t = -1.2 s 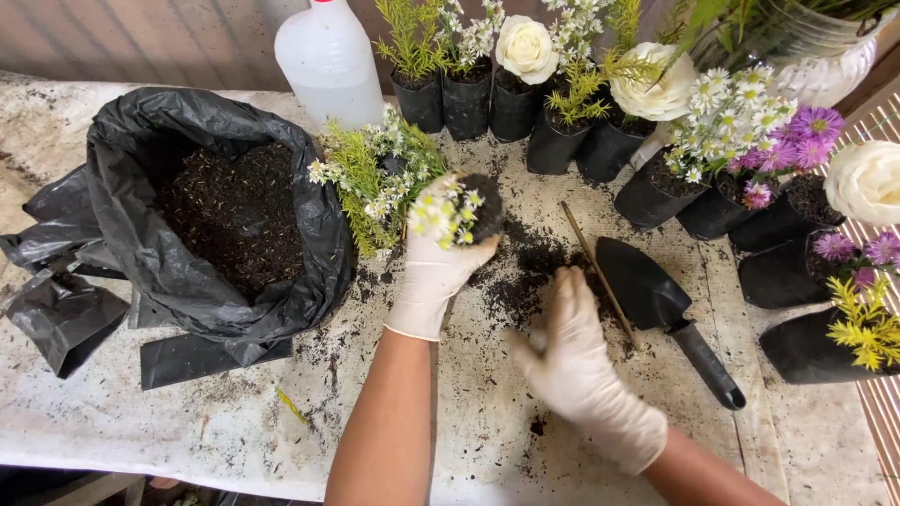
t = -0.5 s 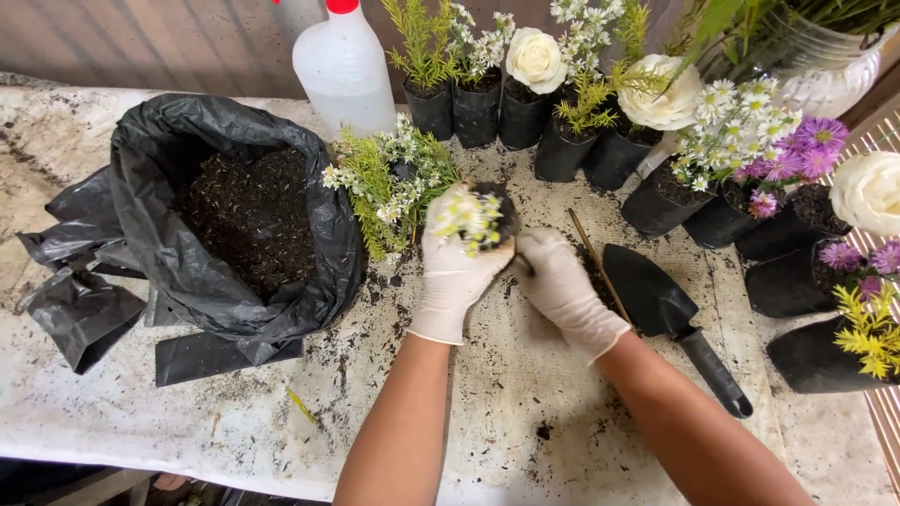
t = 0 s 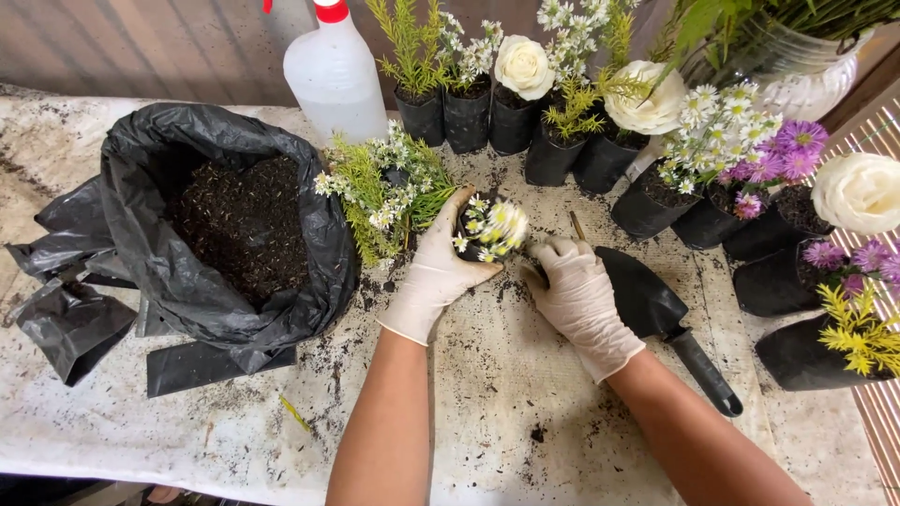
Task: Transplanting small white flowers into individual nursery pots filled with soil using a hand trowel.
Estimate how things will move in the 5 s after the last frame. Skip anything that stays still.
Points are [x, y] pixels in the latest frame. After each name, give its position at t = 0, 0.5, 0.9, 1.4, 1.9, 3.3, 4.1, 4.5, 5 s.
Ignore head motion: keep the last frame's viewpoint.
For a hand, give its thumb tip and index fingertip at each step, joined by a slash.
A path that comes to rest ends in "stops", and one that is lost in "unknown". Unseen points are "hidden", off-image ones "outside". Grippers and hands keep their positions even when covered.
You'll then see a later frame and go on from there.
black nursery pot with small white flowers: [487, 228] [504, 223] [535, 222] [497, 230] [497, 234] stops
left hand: [502, 266]/[472, 187] [536, 261]/[493, 206] [551, 242]/[525, 191] [509, 212]/[495, 197] [513, 208]/[504, 196] [488, 233]/[486, 196] [487, 227]/[492, 211] [495, 225]/[486, 210] [505, 228]/[495, 200]
right hand: [525, 273]/[532, 254] [538, 286]/[545, 269] [530, 275]/[546, 274] [587, 187]/[577, 207] [603, 155]/[568, 174] [589, 231]/[555, 207] [528, 209]/[532, 195] [529, 216]/[533, 198] [541, 241]/[538, 207]

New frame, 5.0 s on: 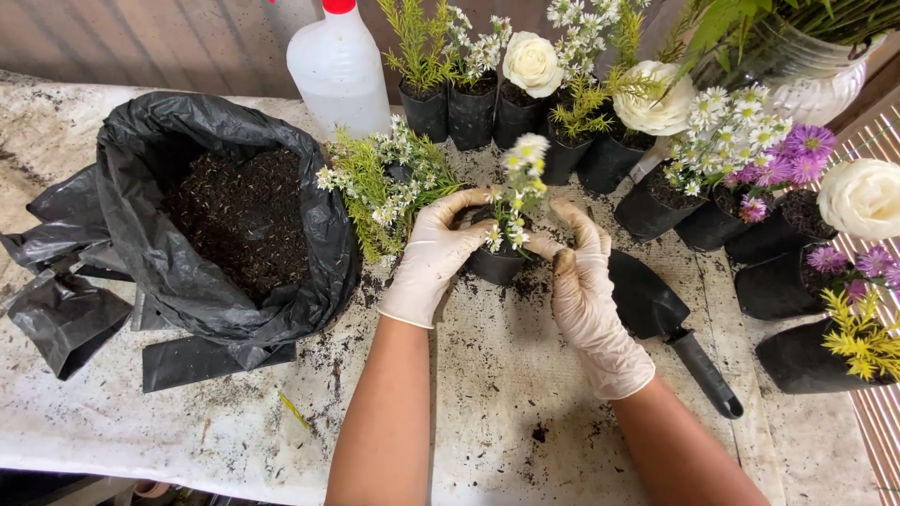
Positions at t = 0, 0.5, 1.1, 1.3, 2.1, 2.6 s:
black nursery pot with small white flowers: [503, 239] [502, 241] [481, 200] [455, 196] [400, 200] [472, 176]
black hand trowel: [668, 326] [656, 310] [610, 336] [646, 303] [532, 208] [579, 291]
thin wooden stick: [605, 280] [605, 280] [566, 276] [528, 360] stops
left hand: [511, 227]/[502, 198] [477, 276]/[487, 200] [510, 244]/[475, 182] [495, 242]/[451, 177] [460, 221]/[405, 174] [509, 207]/[452, 156]
right hand: [550, 240]/[546, 206] [659, 315]/[643, 278] [625, 382]/[622, 347] [642, 342]/[639, 321] [550, 231]/[549, 224] [594, 309]/[584, 278]

